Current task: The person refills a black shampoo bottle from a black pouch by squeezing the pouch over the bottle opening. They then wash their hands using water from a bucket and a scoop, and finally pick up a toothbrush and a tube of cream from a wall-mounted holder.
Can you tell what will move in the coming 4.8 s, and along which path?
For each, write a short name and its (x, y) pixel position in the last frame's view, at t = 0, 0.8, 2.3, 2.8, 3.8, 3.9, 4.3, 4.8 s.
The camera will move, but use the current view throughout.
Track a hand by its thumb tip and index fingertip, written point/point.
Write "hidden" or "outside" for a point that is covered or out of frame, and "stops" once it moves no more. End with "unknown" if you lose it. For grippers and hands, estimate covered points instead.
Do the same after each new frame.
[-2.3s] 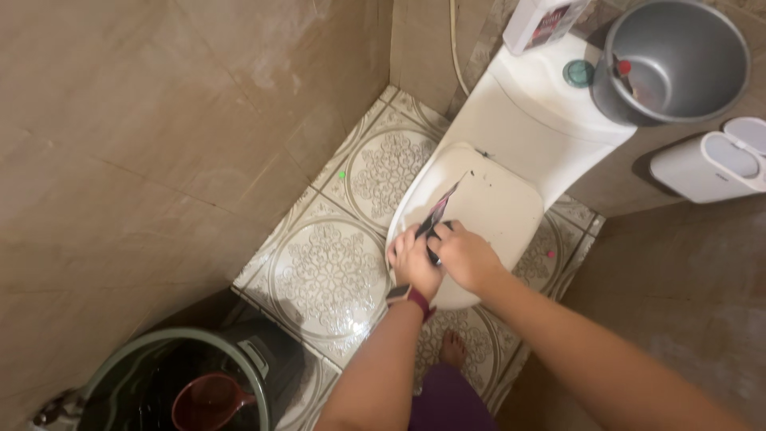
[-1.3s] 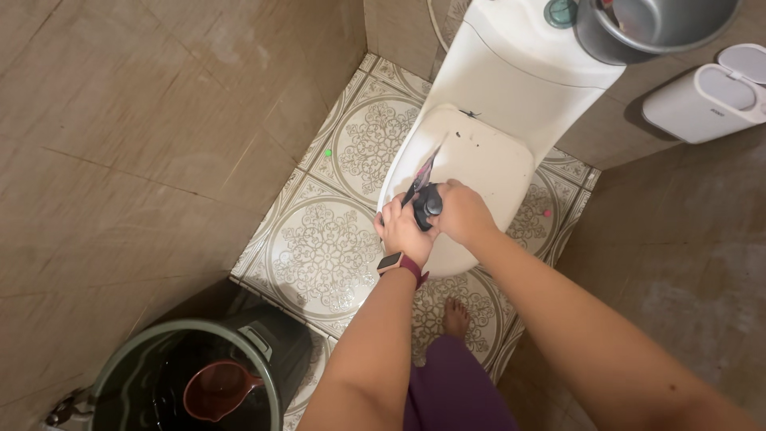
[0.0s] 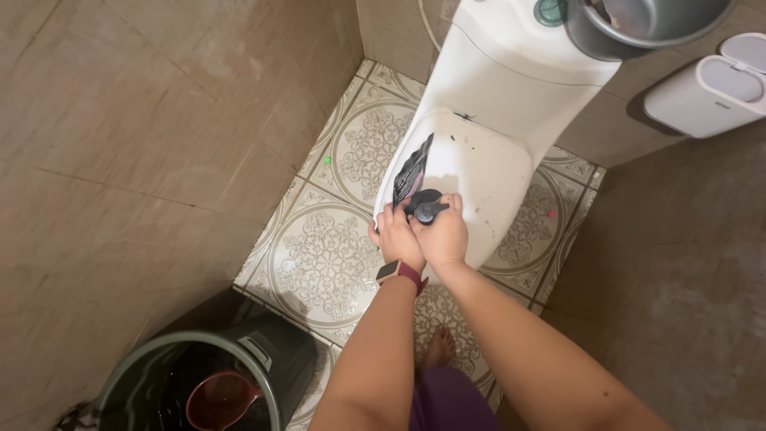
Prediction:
black refill pouch: (410, 177) outside hidden hidden hidden hidden hidden hidden
black pump shampoo bottle: (425, 208) (740, 151) hidden hidden hidden hidden hidden hidden
left hand: (412, 221)/(409, 201) (731, 213)/(736, 105) unknown
right hand: (410, 218)/(433, 209) (746, 110)/outside unknown

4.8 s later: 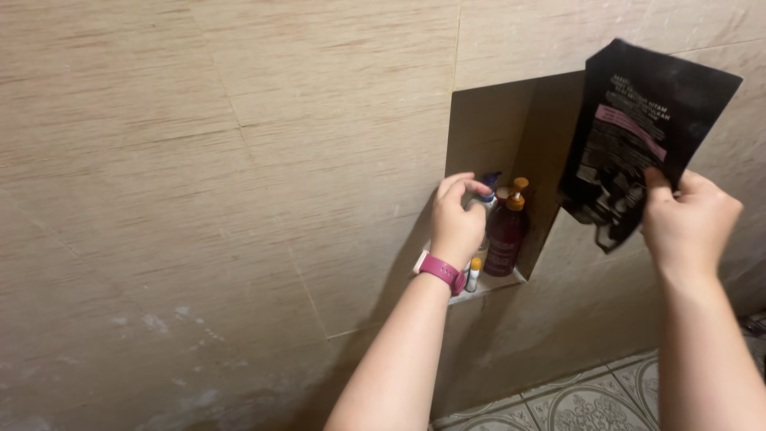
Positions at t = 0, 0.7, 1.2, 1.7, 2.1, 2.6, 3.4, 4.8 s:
black refill pouch: (634, 135) (566, 166) (533, 145) (540, 135) (514, 110) hidden hidden hidden
left hand: (475, 206)/(483, 196) (477, 243)/(488, 234) (470, 256)/(482, 247) (466, 253)/(477, 244) (407, 239)/(413, 224) outside unknown
right hand: (657, 174)/(653, 186) (577, 199)/(578, 191) (553, 164)/(554, 149) (539, 170)/(560, 149) (496, 201)/(498, 178) outside outside outside

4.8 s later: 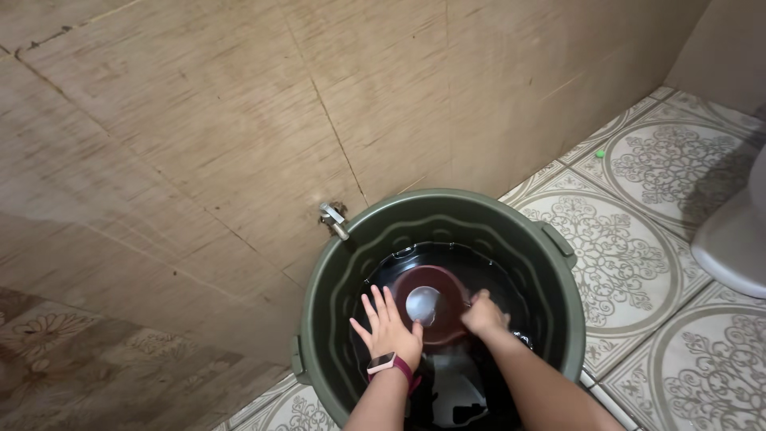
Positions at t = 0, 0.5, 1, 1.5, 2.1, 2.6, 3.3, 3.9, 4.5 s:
red water scoop: (429, 304) (458, 301) (527, 240) outside hidden (488, 236) (451, 301) outside outside
left hand: (418, 324)/(383, 288) (424, 327)/(379, 292) (512, 300)/(473, 293) outside outside (529, 270)/(498, 234) (437, 324)/(414, 303) (748, 146)/(720, 115) outside
right hand: (469, 317)/(478, 301) (475, 341)/(479, 333) (528, 317)/(522, 319) outside outside (549, 308)/(546, 298) (479, 356)/(484, 363) outside outside

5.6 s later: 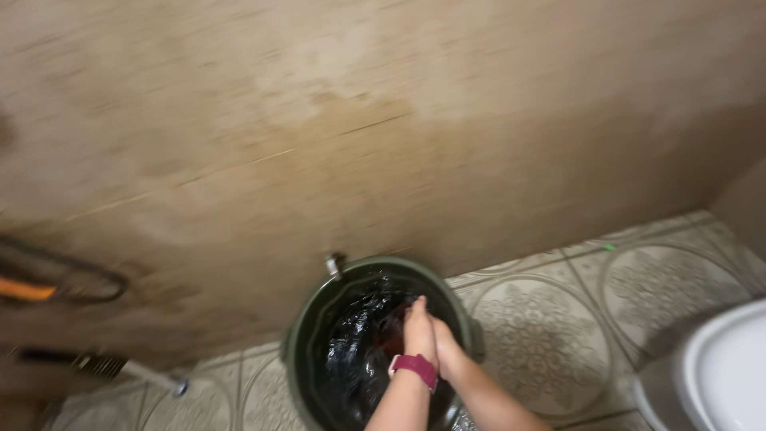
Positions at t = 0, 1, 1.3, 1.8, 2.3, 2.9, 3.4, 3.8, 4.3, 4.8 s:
red water scoop: (394, 336) (360, 310) (380, 317) (344, 372) (251, 290) (182, 296) (341, 289) (336, 341) (237, 376) hidden
left hand: (420, 296)/(423, 295) (276, 342)/(269, 329) (247, 373)/(240, 358) (227, 401)/(228, 398) (250, 335)/(251, 336) (205, 332)/(215, 329) (243, 401)/(243, 396) outside/(199, 407) (155, 397)/(158, 390) outside
right hand: (421, 309)/(406, 315) (378, 350)/(380, 342) (369, 358)/(373, 349) (341, 364)/(348, 357) (234, 351)/(244, 343) (190, 356)/(203, 340) (322, 348)/(334, 340) (289, 345)/(290, 355) (128, 377)/(146, 391) (14, 336)/(29, 306)

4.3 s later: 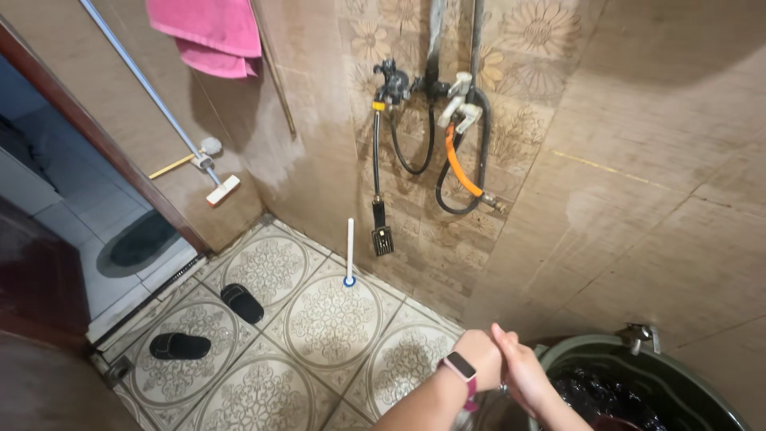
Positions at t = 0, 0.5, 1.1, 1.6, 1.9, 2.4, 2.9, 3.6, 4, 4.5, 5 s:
left hand: (504, 360)/(499, 353) (492, 301)/(463, 236) (413, 185)/(369, 126) (369, 128)/(314, 56) (411, 107)/(363, 10) (436, 73)/(423, 21) (358, 59)/outside (240, 99)/(172, 42) (178, 129)/(81, 93) (51, 238)/outside (107, 73)/(44, 20)
right hand: (498, 330)/(482, 342) (578, 294)/(564, 267) (445, 169)/(451, 109) (395, 98)/(389, 21) (428, 76)/outside (445, 56)/outside (362, 52)/outside (249, 97)/(210, 46) (182, 123)/(141, 70) (49, 187)/outside (113, 75)/(71, 23)

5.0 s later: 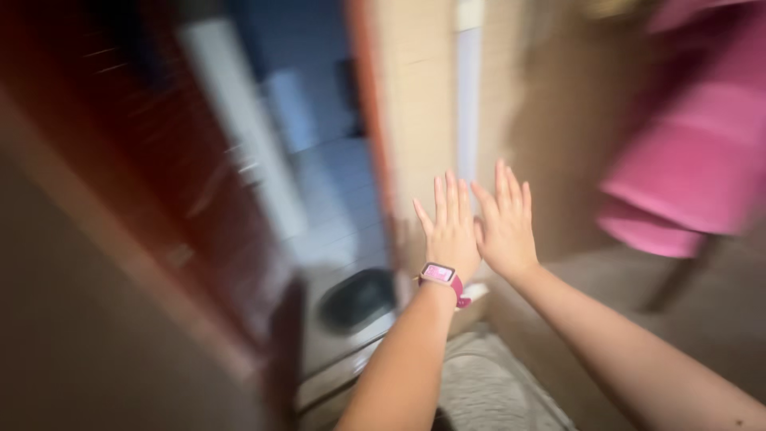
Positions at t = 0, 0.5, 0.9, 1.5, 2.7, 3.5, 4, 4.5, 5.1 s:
left hand: (476, 226)/(460, 182) outside unknown
right hand: (478, 227)/(476, 187) outside unknown

